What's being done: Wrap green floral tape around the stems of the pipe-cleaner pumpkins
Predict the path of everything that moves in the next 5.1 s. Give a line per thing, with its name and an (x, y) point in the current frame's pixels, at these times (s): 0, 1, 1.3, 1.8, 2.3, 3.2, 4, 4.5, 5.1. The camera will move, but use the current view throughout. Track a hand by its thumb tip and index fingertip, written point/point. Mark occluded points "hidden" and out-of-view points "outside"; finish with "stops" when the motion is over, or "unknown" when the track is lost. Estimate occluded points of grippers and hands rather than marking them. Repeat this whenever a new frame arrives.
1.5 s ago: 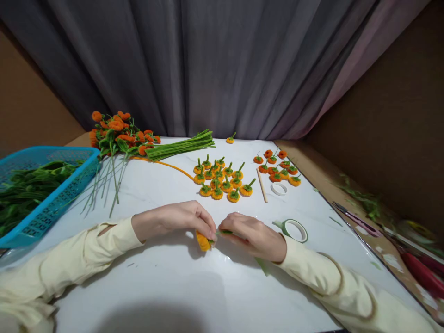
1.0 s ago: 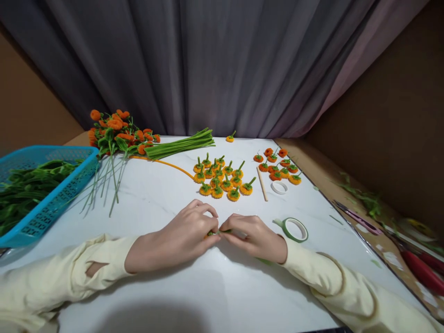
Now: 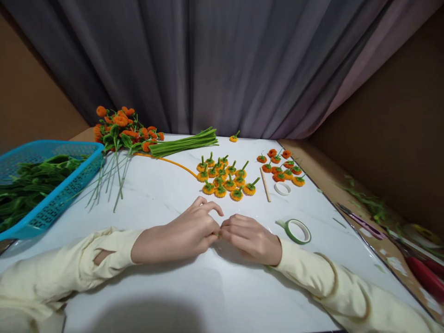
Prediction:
strip of green floral tape: hidden (265, 271) (263, 269) hidden hidden (251, 266) hidden hidden (247, 267)
left hand: (218, 232)/(211, 247) (215, 240)/(201, 250) (217, 233)/(208, 246) (220, 240)/(202, 247) (221, 236)/(210, 247) (222, 232)/(213, 236) (217, 231)/(208, 238) (218, 230)/(209, 245) (218, 230)/(209, 247)
right hand: (228, 237)/(220, 242) (224, 243)/(217, 241) (224, 237)/(217, 235) (226, 241)/(217, 237) (229, 239)/(220, 232) (230, 235)/(221, 227) (228, 238)/(219, 230) stops

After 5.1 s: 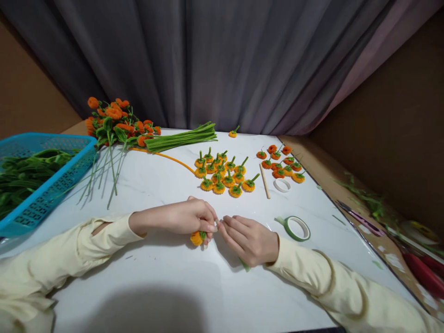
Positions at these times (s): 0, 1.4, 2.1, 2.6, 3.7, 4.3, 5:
yellow-orange pipe-cleaner pumpkin: (198, 239) hidden hidden hidden (198, 216) stops
strip of green floral tape: (246, 265) (222, 265) (217, 267) (230, 260) (238, 219) stops
purple thread snips: (361, 219) (361, 219) (361, 219) (361, 219) (392, 225) (339, 242) (335, 242)
left hand: (216, 227)/(206, 245) (216, 230)/(204, 236) (212, 230)/(205, 242) (219, 224)/(205, 236) (221, 206)/(213, 219) stops
right hand: (227, 240)/(217, 229) (222, 233)/(222, 234) (223, 239)/(225, 242) (221, 227)/(220, 230) (380, 231)/(380, 228) (334, 249)/(315, 242) (333, 248)/(312, 240)

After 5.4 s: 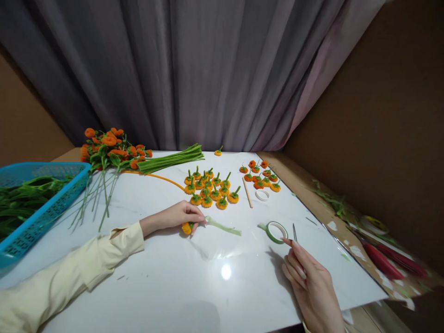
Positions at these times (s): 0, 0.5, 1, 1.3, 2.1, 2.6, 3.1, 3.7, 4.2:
purple thread snips: (295, 236) (295, 237) (293, 239) (292, 239) (297, 245) (296, 246) (301, 249) (305, 250) (309, 250)
right hand: (293, 241)/(282, 239) (291, 242)/(285, 252) (286, 245)/(282, 244) (285, 245)/(284, 248) (289, 244)/(287, 231) (290, 246)/(285, 243) (305, 240)/(292, 240) (311, 241)/(294, 238) (316, 243)/(299, 238)

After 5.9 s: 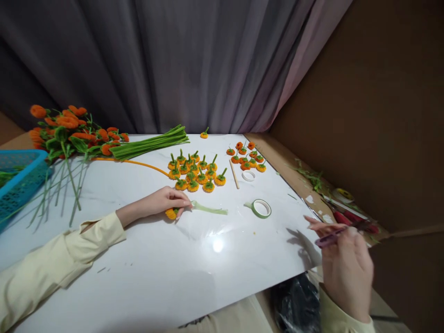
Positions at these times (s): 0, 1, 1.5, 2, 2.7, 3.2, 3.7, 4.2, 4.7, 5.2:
purple thread snips: (336, 236) (336, 228) (339, 226) (316, 210) (311, 201) (308, 203) (308, 203) (335, 206) (333, 215) (327, 215)
right hand: (342, 223)/(328, 229) (335, 210)/(333, 219) (341, 210)/(338, 219) (316, 195)/(313, 202) (306, 183)/(306, 196) (310, 202)/(314, 207) (310, 205)/(311, 212) (331, 205)/(332, 210) (329, 217)/(334, 224) (320, 215)/(328, 224)

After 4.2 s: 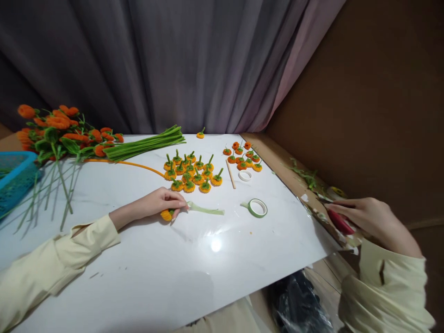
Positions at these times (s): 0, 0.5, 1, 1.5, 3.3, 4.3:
purple thread snips: (330, 204) (328, 214) (323, 214) (327, 204) (281, 171) (283, 170)
right hand: (326, 204)/(327, 209) (324, 216)/(329, 223) (316, 214)/(323, 222) (325, 206)/(327, 214) (277, 172)/(284, 176) (281, 172)/(283, 173)

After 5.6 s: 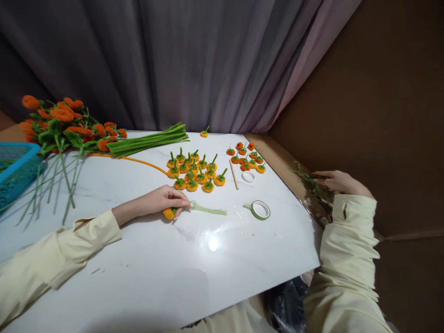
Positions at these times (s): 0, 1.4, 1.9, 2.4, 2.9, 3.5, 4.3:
strip of green floral tape: (209, 210) (206, 208) (195, 205) (182, 191) (184, 196) (190, 208) (189, 212)
purple thread snips: hidden (218, 190) (214, 184) (200, 179) (199, 184) (193, 194) (191, 195)
left hand: (190, 202)/(189, 211) (189, 202)/(183, 214) (180, 193)/(181, 201) (172, 188)/(176, 194) (174, 191)/(179, 198) (178, 199)/(178, 208) (177, 200)/(174, 211)

